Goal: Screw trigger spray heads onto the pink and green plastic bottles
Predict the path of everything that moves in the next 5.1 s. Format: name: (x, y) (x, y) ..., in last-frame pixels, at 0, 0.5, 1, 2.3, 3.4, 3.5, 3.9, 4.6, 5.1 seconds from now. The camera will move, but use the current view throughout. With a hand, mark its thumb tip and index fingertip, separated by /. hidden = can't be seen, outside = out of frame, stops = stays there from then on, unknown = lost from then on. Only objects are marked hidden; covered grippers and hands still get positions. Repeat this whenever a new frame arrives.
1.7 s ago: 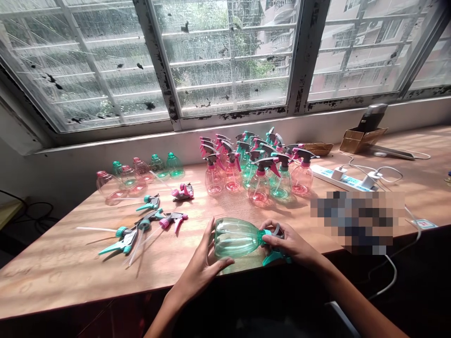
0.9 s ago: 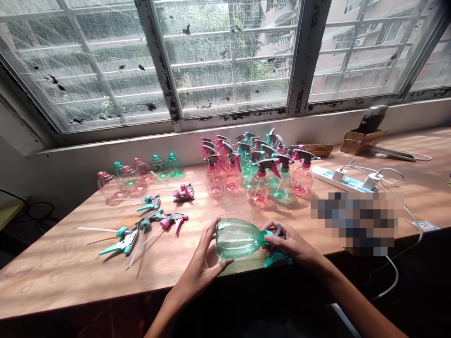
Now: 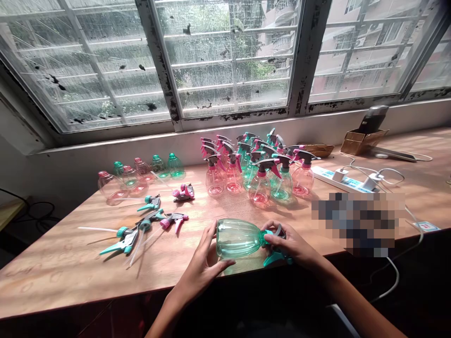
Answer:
right hand: (265, 237)/(263, 233) (265, 236)/(263, 233) (264, 246)/(265, 235) (263, 245)/(265, 237) (263, 244)/(265, 238) (264, 243)/(265, 237) (263, 245)/(264, 238) (265, 244)/(266, 239) (265, 248)/(265, 239)

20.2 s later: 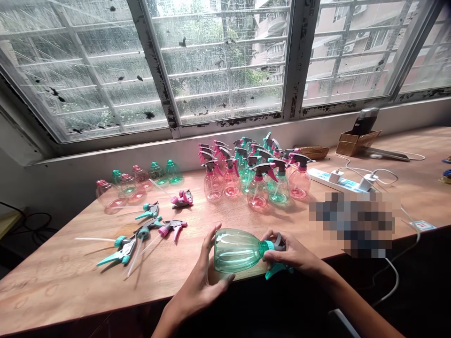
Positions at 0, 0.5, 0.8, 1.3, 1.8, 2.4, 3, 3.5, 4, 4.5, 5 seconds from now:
left hand: (230, 273)/(216, 228) (228, 268)/(220, 228) (230, 271)/(218, 229) (228, 272)/(220, 230) (230, 275)/(216, 228) (228, 275)/(220, 234) (229, 274)/(219, 232) (230, 274)/(217, 228) (229, 272)/(221, 237) (229, 276)/(219, 231) (229, 274)/(217, 228)

